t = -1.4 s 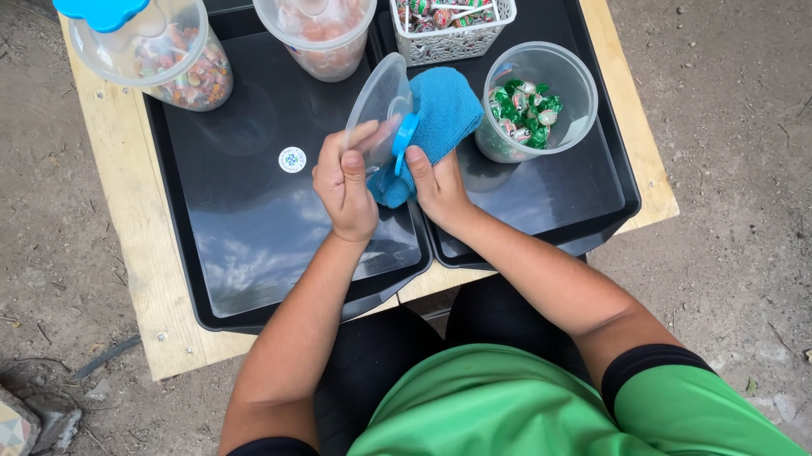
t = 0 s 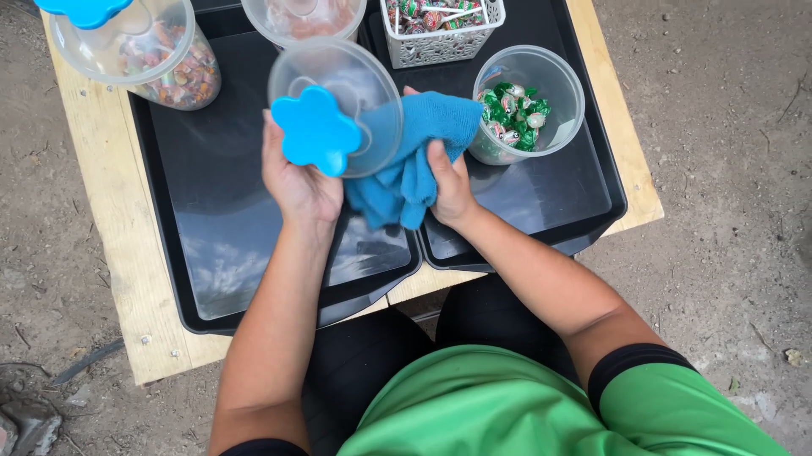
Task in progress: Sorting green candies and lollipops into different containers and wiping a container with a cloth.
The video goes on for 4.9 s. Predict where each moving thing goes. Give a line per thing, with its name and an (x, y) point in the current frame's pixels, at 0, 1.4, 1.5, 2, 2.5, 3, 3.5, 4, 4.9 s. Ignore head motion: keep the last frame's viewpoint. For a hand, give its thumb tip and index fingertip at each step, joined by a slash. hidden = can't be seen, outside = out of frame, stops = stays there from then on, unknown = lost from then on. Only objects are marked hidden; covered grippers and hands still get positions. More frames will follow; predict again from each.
clear lid with blue flower knob: (332, 111) (375, 136) (345, 124) (374, 132) (377, 127) (367, 111) (366, 81) (389, 118) (299, 80)
blue cloth: (412, 158) (413, 190) (380, 206) (398, 116) (399, 166) (445, 138) (394, 164) (423, 114) (378, 131)
left hand: (268, 109)/(291, 118) (350, 135)/(345, 93) (298, 119)/(339, 92) (354, 120)/(394, 108) (348, 123)/(370, 108) (309, 107)/(330, 101) (345, 133)/(354, 98) (363, 133)/(380, 128) (262, 147)/(276, 118)
right hand: (411, 157)/(412, 136) (381, 223)/(371, 162) (398, 263)/(358, 193) (409, 149)/(373, 111) (392, 201)/(377, 138) (414, 155)/(453, 111) (396, 164)/(405, 110) (430, 158)/(418, 129) (393, 161)/(376, 125)

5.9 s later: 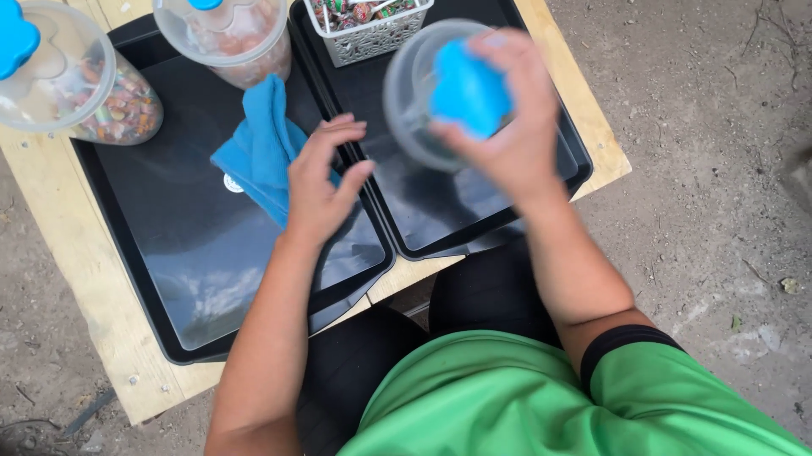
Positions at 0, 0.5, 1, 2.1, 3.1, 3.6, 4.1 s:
clear lid with blue flower knob: (450, 91) (466, 77) (488, 85) outside hidden hidden hidden
clear tub of green candies: (454, 111) (454, 111) (454, 111) outside outside stops
white lattice basket: (368, 27) (368, 27) (368, 27) (368, 27) (393, 53) (463, 111) (477, 94)
left hand: (369, 162)/(361, 137) (380, 178)/(357, 126) (380, 179)/(359, 131) (372, 185)/(364, 132) (363, 155)/(361, 131) (418, 140)/(408, 127) (425, 143)/(433, 154)
right hand: (432, 121)/(470, 49) (450, 84)/(480, 25) (516, 130)/(589, 44) outside (417, 118)/(423, 92) (496, 179)/(494, 138) (531, 116)/(461, 116)

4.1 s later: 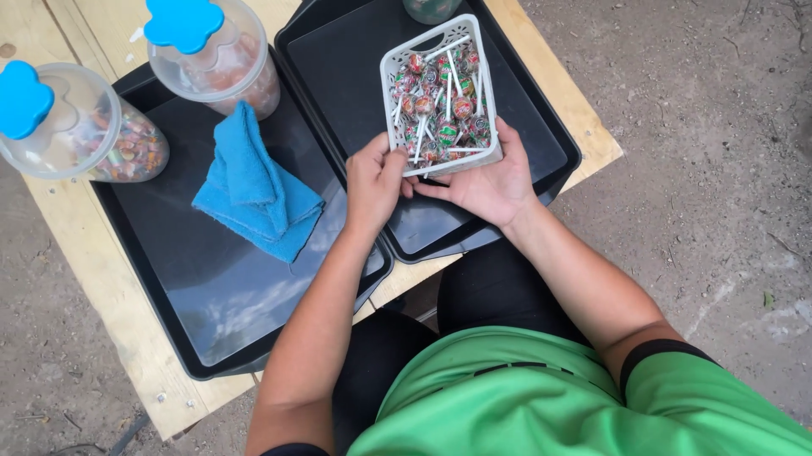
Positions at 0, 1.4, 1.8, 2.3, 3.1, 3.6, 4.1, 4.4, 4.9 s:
blue cloth: (254, 186) (254, 186) (254, 186) (210, 209) (578, 126) (582, 103) (591, 130) (651, 102) (577, 121)
white lattice basket: (439, 99) (451, 88) (402, 104) (406, 105) (509, 198) (481, 122) (505, 124) (493, 157) (497, 188)
left hand: (401, 150)/(411, 158) (377, 133)/(370, 97) (385, 147)/(390, 112) (394, 151)/(387, 127) (500, 257)/(521, 263) (484, 199)/(452, 166) (511, 222)/(499, 202) (540, 236)/(533, 207) (535, 260)/(509, 213)
right hand: (498, 113)/(435, 120) (453, 121)/(495, 49) (340, 212)/(361, 217) (246, 250)/(252, 233) (569, 212)/(555, 110) (562, 155)/(543, 135) (533, 195)/(590, 159) (583, 192)/(590, 161) (568, 170)/(572, 128)

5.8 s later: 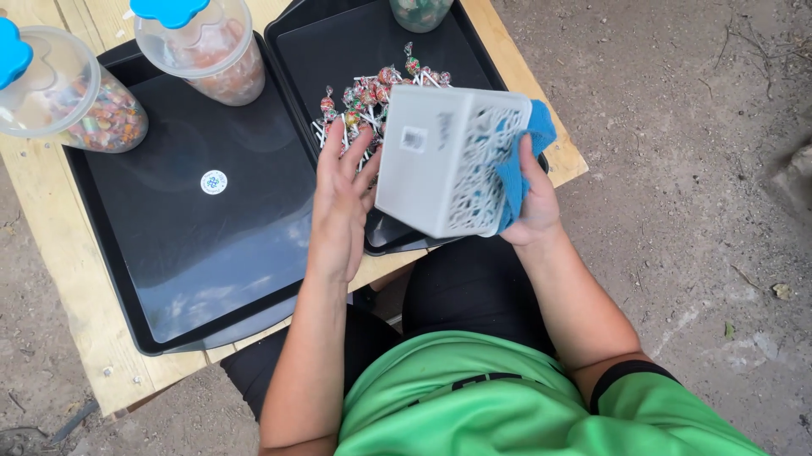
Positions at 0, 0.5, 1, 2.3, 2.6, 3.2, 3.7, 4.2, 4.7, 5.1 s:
blue cloth: (524, 158) (413, 219) (397, 189) (242, 210) stops
white lattice basket: (450, 162) (431, 177) (417, 181) (515, 165) (493, 156) (452, 159) (458, 163) (452, 165) stops
left hand: (340, 180)/(337, 126) (377, 162)/(407, 162) (386, 209)/(365, 104) (441, 138)/(459, 144) (423, 142)/(436, 130) (396, 91)/(399, 94) (434, 142)/(431, 144) (416, 86)/(415, 76) (396, 116)/(404, 102) (417, 111)/(407, 96)
right hand: (527, 134)/(482, 125) (406, 200)/(391, 200) (445, 211)/(397, 200) (558, 151)/(557, 106) (539, 159)/(534, 105) (492, 152)/(489, 132) (505, 165)/(493, 134) (506, 171)/(492, 137) (504, 167)/(492, 136) (506, 164)/(491, 138)

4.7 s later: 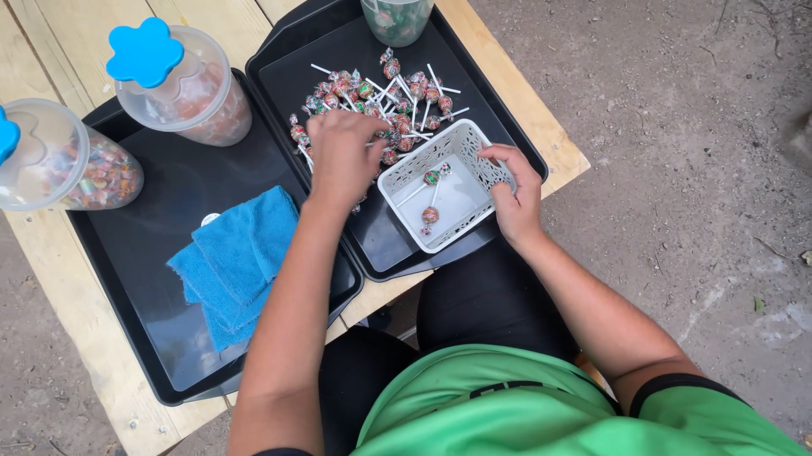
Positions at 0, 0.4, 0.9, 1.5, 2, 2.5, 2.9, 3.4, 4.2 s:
green wrapped lollipop: hidden (407, 125) (411, 193) stops
green wrapped lollipop: hidden hidden hidden (425, 162) (444, 186) stops
green wrapped lollipop: hidden hidden hidden hidden hidden (364, 115) (425, 198) stops
left hand: (383, 144)/(388, 130) (401, 143)/(389, 129) (382, 138)/(379, 118) (438, 170)/(435, 152) (352, 142)/(348, 130) (365, 123)/(355, 114) (350, 134)/(355, 126) (359, 130)/(368, 123) (403, 142)/(400, 126)

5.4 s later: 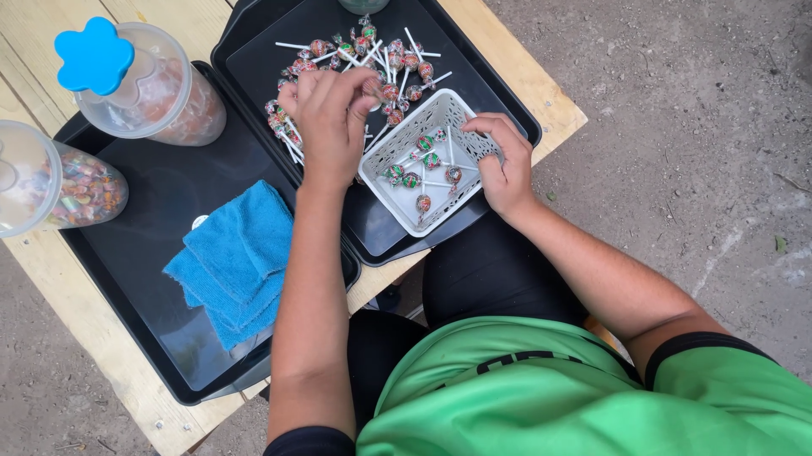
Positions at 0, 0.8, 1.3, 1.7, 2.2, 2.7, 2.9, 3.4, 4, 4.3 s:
white lattice basket: (429, 162) (422, 165) (422, 165) (422, 165) (460, 53) (403, 115) (398, 120) (415, 115) (427, 111) (423, 111)
red and green wrapped lollipop: (374, 89) (402, 201) (402, 201) (402, 201) hidden hidden hidden hidden hidden hidden
left hand: (382, 97)/(377, 75) (364, 194)/(345, 119) (342, 146)/(320, 101) (367, 155)/(350, 110) (347, 131)/(331, 113) (343, 141)/(343, 112) (343, 144)/(350, 109) (342, 134)/(349, 108) (372, 114)/(365, 79) (365, 129)/(356, 120)
right hand: (490, 152)/(465, 128) (474, 78)/(466, 64) (379, 87)/(366, 47) (484, 213)/(401, 119) (524, 25)/(515, 13) (449, 114)/(461, 52) (449, 171)/(447, 117) (444, 177)/(455, 134) (433, 181)/(455, 122) (432, 178)/(453, 123)

